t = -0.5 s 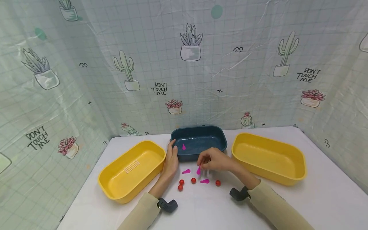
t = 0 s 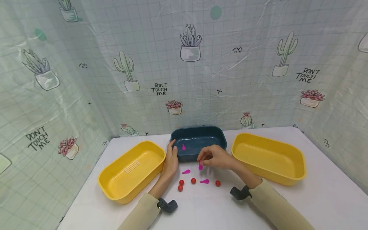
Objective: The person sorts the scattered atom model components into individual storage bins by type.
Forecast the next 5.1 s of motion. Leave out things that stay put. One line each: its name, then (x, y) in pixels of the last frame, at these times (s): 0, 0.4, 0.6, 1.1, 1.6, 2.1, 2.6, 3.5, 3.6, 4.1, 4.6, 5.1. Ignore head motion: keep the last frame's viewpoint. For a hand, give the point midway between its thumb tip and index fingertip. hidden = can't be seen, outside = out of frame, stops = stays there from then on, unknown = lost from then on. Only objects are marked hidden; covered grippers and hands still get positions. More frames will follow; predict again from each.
pink teardrop-shaped model piece: (201, 167) (201, 164) (200, 160) (198, 148) (195, 137) (193, 134) (191, 140) (191, 146) stops
right hand: (199, 164) (199, 162) (198, 157) (195, 144) (192, 134) (191, 131) (189, 137) (190, 144) (190, 144) (190, 144) (189, 144) (190, 141)

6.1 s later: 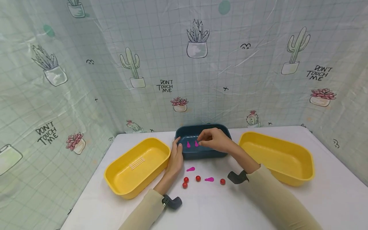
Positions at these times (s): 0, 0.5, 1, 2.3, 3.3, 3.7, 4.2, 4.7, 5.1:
right hand: (198, 143) (204, 164) (208, 173) (209, 179) (208, 181) (207, 180) (206, 181) (207, 178) (208, 175)

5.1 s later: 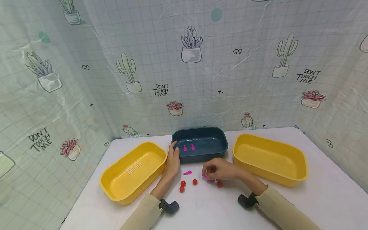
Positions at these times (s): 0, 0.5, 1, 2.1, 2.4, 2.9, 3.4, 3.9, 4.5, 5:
pink teardrop-shaped model piece: (206, 177) (206, 174) (205, 170) (205, 148) (204, 142) (203, 139) (203, 137) (202, 142) (202, 145) (201, 146)
right hand: (204, 177) (202, 173) (202, 168) (202, 146) (201, 140) (200, 136) (201, 134) (199, 139) (200, 142) (199, 144)

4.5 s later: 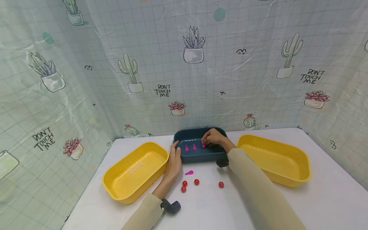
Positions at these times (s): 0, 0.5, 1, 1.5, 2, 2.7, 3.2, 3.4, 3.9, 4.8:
right hand: (202, 142) (201, 144) (201, 144) (201, 144) (201, 144) (201, 139) (197, 141) (195, 148) (190, 168) (192, 177)

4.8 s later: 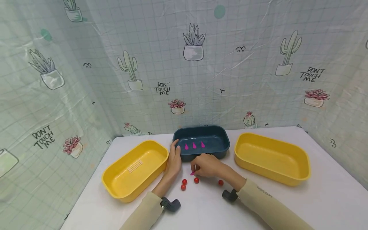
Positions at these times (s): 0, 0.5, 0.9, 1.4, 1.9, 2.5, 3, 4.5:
pink teardrop-shaped model piece: (193, 173) (194, 174) (195, 174) (194, 173) (195, 169) (196, 160) (204, 151) (209, 137)
right hand: (192, 175) (193, 175) (194, 175) (191, 173) (193, 170) (194, 162) (199, 149) (206, 134)

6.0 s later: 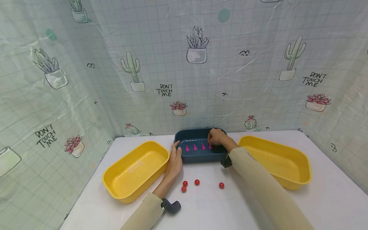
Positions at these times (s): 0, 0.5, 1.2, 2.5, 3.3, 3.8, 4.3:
right hand: (209, 144) (209, 144) (210, 138) (266, 140) (293, 144) (291, 150) (290, 147)

